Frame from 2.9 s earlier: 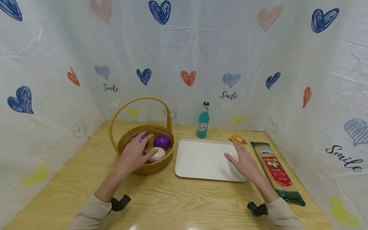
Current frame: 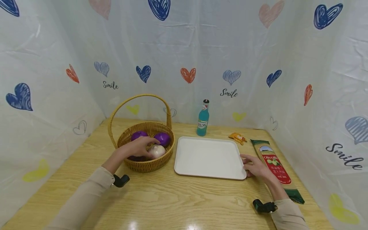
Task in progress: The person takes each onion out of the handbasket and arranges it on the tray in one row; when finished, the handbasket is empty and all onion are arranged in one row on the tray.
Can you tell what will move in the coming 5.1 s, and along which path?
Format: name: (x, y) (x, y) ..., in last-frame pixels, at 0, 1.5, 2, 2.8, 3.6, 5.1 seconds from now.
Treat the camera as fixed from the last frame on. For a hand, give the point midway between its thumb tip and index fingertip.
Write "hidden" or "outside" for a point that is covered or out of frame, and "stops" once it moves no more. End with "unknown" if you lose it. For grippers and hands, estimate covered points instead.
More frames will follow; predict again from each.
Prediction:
white onion: (157, 152) (158, 152) (160, 141) (188, 132) (195, 138) (192, 143)
left hand: (154, 152) (156, 153) (158, 143) (188, 134) (194, 139) (192, 141)

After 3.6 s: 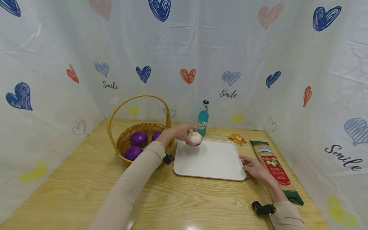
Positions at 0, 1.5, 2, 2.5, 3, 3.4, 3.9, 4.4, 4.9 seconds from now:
left hand: (194, 140) (191, 142) (185, 129) (165, 130) (161, 132) (159, 136) (160, 138) (159, 134) (163, 135)

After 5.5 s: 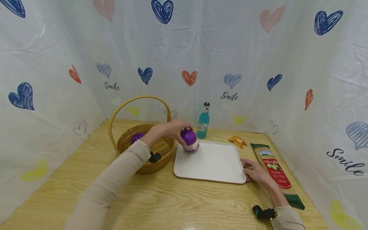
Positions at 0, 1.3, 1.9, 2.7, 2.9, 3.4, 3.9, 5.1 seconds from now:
purple onion: (188, 137) (217, 146) stops
left hand: (188, 139) (217, 147) (220, 146) (219, 145) (220, 142) (208, 134) (170, 133) (142, 153)

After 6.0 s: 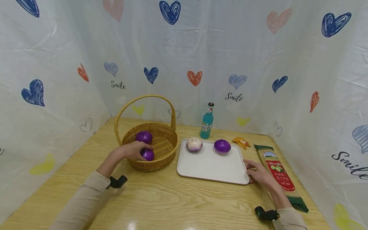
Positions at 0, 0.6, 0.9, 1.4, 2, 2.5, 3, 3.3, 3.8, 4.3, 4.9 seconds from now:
purple onion: (146, 155) (150, 149) (154, 143) (172, 142) (192, 152) (198, 157) (197, 159) stops
left hand: (149, 157) (152, 151) (158, 145) (176, 145) (194, 156) (199, 159) (198, 160) (197, 160) (199, 155) (173, 134) (148, 130)

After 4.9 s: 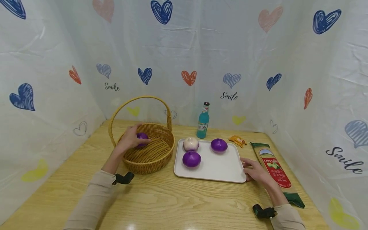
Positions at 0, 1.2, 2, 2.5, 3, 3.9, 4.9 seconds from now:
purple onion: (141, 140) (143, 140) (146, 139) (158, 134) (180, 138) (219, 159) (223, 164)
left hand: (143, 132) (142, 141) (145, 139) (158, 135) (182, 138) (220, 160) (223, 166)

